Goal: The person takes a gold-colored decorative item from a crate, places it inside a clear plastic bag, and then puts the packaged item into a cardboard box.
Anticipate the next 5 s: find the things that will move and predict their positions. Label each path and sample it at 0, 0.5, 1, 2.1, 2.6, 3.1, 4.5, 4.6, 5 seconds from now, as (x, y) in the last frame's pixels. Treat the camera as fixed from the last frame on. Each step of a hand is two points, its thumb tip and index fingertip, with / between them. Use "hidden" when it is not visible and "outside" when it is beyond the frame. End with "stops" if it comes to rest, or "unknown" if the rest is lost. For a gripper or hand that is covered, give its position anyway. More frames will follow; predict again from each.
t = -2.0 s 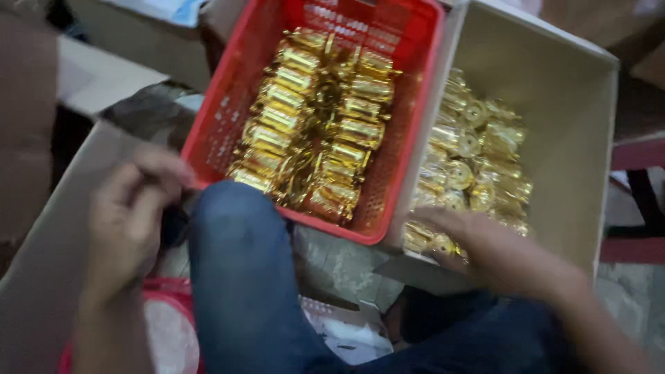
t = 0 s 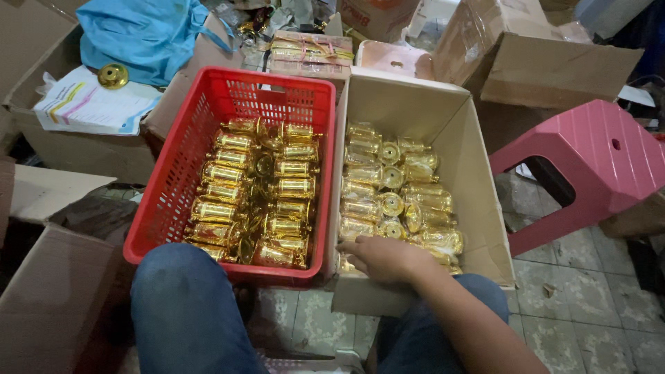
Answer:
clear plastic bag: hidden hidden hidden (342, 176) (283, 191) (239, 145) (315, 149) (322, 144) (308, 140)
gold decorative cup body: (281, 252) (281, 252) (281, 252) (281, 252) (281, 252) hidden (344, 211) (340, 207) (331, 211)
round gold lid: hidden hidden hidden hidden hidden hidden (351, 164) (360, 170) (330, 179)
right hand: (350, 260)/(340, 249) (354, 253)/(345, 244) (318, 255)/(303, 221) (353, 180)/(359, 174) (329, 203)/(328, 182) (253, 254)/(252, 247) (371, 164)/(373, 168) (372, 169)/(378, 160) (344, 177)/(340, 169)

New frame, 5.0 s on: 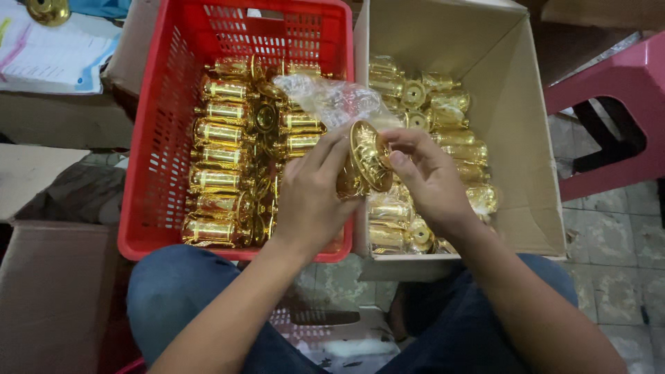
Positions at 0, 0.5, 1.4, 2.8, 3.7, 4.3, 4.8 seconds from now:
clear plastic bag: (338, 101) (312, 112) (344, 106) (315, 154) (396, 150) (421, 126) (405, 166)
gold decorative cup body: (351, 171) (352, 167) (350, 178) (361, 199) (336, 162) (354, 141) (343, 192)
round gold lid: (371, 156) (366, 153) (370, 165) (364, 183) (360, 139) (411, 111) (363, 153)
left hand: (364, 198)/(356, 132) (366, 194)/(347, 124) (364, 207)/(336, 99) (297, 177)/(315, 102) (414, 227)/(424, 181) (371, 184)/(329, 128) (376, 186)/(331, 109)
right hand: (392, 154)/(383, 141) (377, 178)/(372, 140) (378, 219)/(368, 145) (362, 201)/(381, 172) (385, 168)/(379, 139) (401, 144)/(420, 98) (380, 180)/(382, 142)

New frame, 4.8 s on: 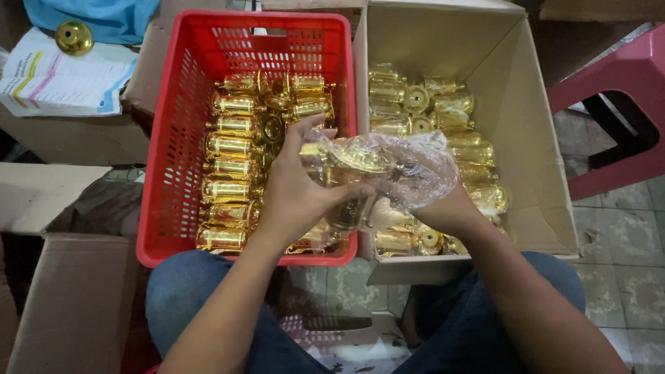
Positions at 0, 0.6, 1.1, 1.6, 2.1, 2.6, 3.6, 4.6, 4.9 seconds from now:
clear plastic bag: (400, 168) (385, 190) (377, 193) (367, 159) (341, 156) (350, 144) (368, 151) (361, 161) (360, 178)
gold decorative cup body: (348, 197) (349, 223) (352, 227) (356, 189) (342, 187) (344, 177) (351, 176) (362, 175) (364, 206)
round gold lid: (359, 158) (347, 178) (334, 189) (311, 163) (333, 161) (334, 147) (334, 118) (322, 166) (320, 159)
left hand: (371, 189)/(326, 118) (359, 211)/(341, 157) (362, 209)/(343, 179) (327, 161)/(331, 145) (313, 132)/(306, 139) (336, 153)/(303, 107) (349, 184)/(345, 141) (292, 131)/(324, 129) (340, 219)/(325, 112)
right hand: (377, 183)/(379, 147) (368, 208)/(370, 159) (354, 210)/(352, 174) (419, 142)/(429, 129) (377, 168)/(369, 172) (369, 176)/(362, 158) (410, 133)/(385, 147) (420, 134)/(379, 126) (434, 133)/(393, 126)

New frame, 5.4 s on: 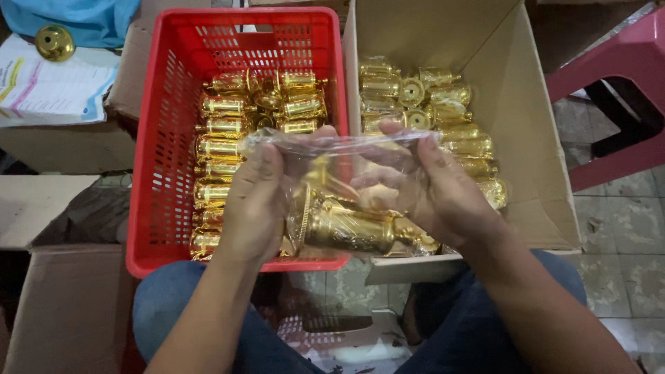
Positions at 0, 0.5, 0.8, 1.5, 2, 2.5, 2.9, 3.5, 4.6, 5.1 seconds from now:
clear plastic bag: (343, 187) (349, 213) (357, 213) (347, 221) (347, 222) (348, 223) (338, 207) (327, 201) (332, 220) (349, 221)
gold decorative cup body: (343, 225) (351, 227) (357, 228) (345, 238) (344, 240) (346, 236) (335, 225) (327, 208) (332, 227) (352, 237)
left hand: (274, 149)/(304, 147) (336, 178)/(342, 209) (351, 188)/(360, 215) (364, 211)/(356, 188) (359, 195)/(339, 199) (362, 188)/(345, 201) (343, 184)/(328, 201) (335, 179)/(329, 187) (326, 176)/(323, 185) (332, 172)/(323, 176)
right hand: (425, 136)/(380, 129) (371, 174)/(354, 205) (356, 184)/(362, 184) (361, 193)/(356, 189) (361, 203)/(353, 180) (359, 180)/(358, 177) (350, 173)/(357, 151) (351, 176)/(335, 170) (353, 196)/(362, 196) (356, 182)/(363, 176)

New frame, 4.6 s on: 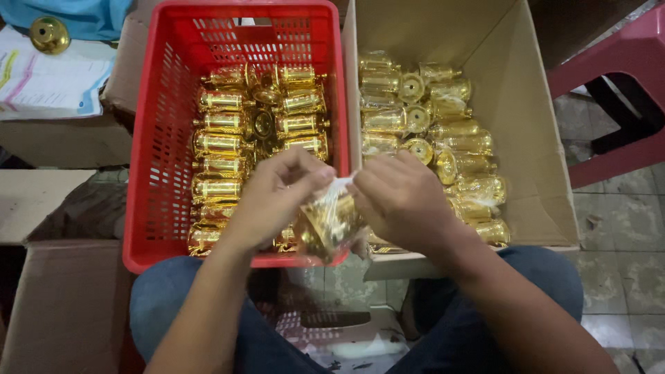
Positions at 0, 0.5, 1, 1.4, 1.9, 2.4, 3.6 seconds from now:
clear plastic bag: (330, 216) (348, 217) (352, 208) (340, 214) (351, 206) (341, 206) (349, 190)
gold decorative cup body: (330, 223) (351, 233) (347, 221) (337, 225) (347, 216) (338, 213) (357, 190)
left hand: (325, 172)/(322, 181) (331, 167)/(322, 171) (337, 169)/(329, 177) (334, 172)/(315, 175) (352, 197)/(344, 181) (335, 190)/(338, 190) (332, 191)/(336, 188)
right hand: (352, 192)/(361, 192) (355, 178)/(362, 173) (351, 191)/(344, 190) (349, 196)/(347, 203) (356, 185)/(350, 188) (344, 190)/(348, 181) (340, 191)/(359, 169)

